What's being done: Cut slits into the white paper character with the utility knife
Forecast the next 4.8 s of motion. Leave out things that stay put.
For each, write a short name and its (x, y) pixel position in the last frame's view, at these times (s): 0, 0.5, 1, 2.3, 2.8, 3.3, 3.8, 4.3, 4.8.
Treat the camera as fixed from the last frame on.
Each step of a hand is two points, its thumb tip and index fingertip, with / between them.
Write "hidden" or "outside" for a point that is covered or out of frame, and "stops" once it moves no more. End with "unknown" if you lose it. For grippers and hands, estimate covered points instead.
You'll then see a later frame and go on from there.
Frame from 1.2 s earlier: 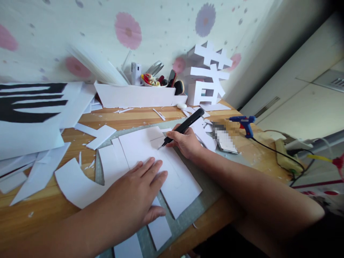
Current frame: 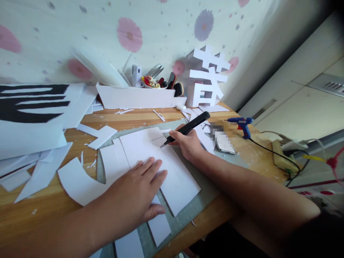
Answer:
black utility knife: (187, 128) (193, 139) (192, 145) (190, 156) (194, 162) (210, 183) (226, 205) (232, 173) (187, 154)
left hand: (158, 207)/(164, 175) (159, 206)/(165, 175) (159, 208)/(163, 175) (160, 212)/(163, 173) (162, 209)/(164, 172) (164, 206)/(166, 172) (162, 204)/(163, 172) (163, 206)/(162, 174) (164, 209)/(162, 175)
right hand: (169, 129)/(175, 132) (173, 140)/(175, 136) (171, 143)/(173, 142) (169, 152)/(171, 150) (173, 159)/(175, 158) (184, 177)/(186, 175) (193, 193)/(196, 193) (192, 164)/(195, 159) (166, 154)/(169, 146)

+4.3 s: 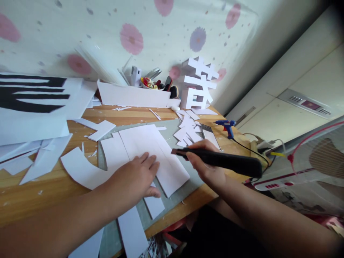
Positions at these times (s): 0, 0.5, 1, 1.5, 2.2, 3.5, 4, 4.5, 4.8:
black utility knife: (214, 158) (180, 147) (178, 150) (177, 155) (194, 180) (201, 151) (202, 150) (199, 151) (199, 151)
left hand: (157, 193)/(157, 166) (158, 195)/(156, 167) (156, 196)/(155, 166) (154, 195)/(155, 164) (159, 193)/(154, 166) (159, 191)/(163, 170) (160, 189)/(163, 172) stops
right hand: (184, 153)/(186, 150) (162, 147)/(164, 141) (162, 151)/(161, 145) (161, 155)/(161, 150) (174, 177)/(171, 171) (190, 162)/(183, 157) (189, 154)/(186, 153) (180, 156)/(185, 160) (179, 158)/(184, 161)

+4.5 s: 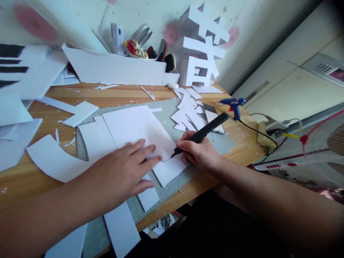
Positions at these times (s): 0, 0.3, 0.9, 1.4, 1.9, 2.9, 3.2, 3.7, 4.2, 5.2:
black utility knife: (199, 135) (199, 136) (199, 136) (199, 136) (202, 132) (208, 151) (206, 152) (207, 159) (208, 163) (212, 152)
right hand: (175, 143)/(182, 146) (174, 144)/(181, 147) (174, 144)/(182, 147) (172, 147)/(180, 148) (176, 143)/(184, 145) (174, 157)/(181, 150) (172, 159)/(177, 152) (171, 163)/(176, 157) (172, 166)/(176, 162) (180, 154)/(184, 148)

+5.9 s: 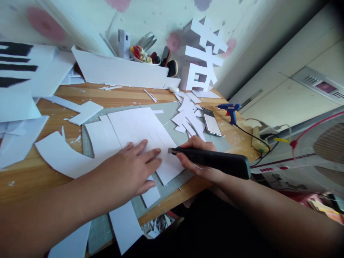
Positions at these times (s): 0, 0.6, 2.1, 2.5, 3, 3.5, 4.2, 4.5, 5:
black utility knife: (206, 158) (212, 167) (213, 183) (216, 137) (185, 126) (183, 128) (193, 113) (175, 108) (173, 107)
left hand: (150, 178)/(159, 162) (150, 179)/(159, 163) (151, 179)/(158, 164) (150, 181)/(159, 164) (147, 186)/(154, 153) (147, 186)/(154, 154) (150, 185)/(155, 153) (150, 186)/(154, 148) (149, 188)/(152, 149)
right hand: (177, 156)/(182, 153) (180, 164)/(187, 163) (182, 170)/(189, 171) (183, 139)/(188, 138) (162, 125)/(163, 121) (160, 129)/(162, 124) (166, 119)/(169, 117) (161, 121)/(158, 116) (159, 123)/(155, 118)

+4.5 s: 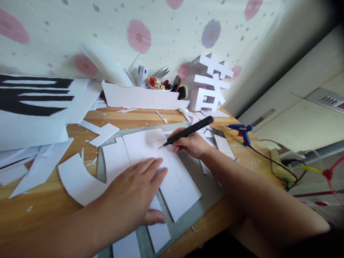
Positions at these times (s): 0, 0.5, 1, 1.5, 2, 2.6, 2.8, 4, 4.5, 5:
black utility knife: (188, 131) (185, 130) (184, 131) (185, 132) (188, 130) (198, 128) (193, 136) (191, 153) (188, 156) (193, 159)
right hand: (173, 144)/(170, 138) (171, 146)/(167, 140) (169, 147)/(166, 142) (171, 148)/(169, 142) (175, 145)/(176, 142) (181, 140)/(177, 134) (176, 146)/(173, 138) (167, 151)/(170, 149) (165, 154)/(167, 152) (169, 163)/(172, 163)

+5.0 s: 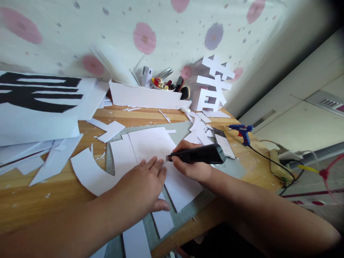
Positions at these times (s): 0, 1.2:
black utility knife: (196, 155) (203, 151)
left hand: (165, 207)/(166, 170) (147, 159)/(145, 151)
right hand: (173, 158)/(175, 158) (168, 162)/(169, 144)

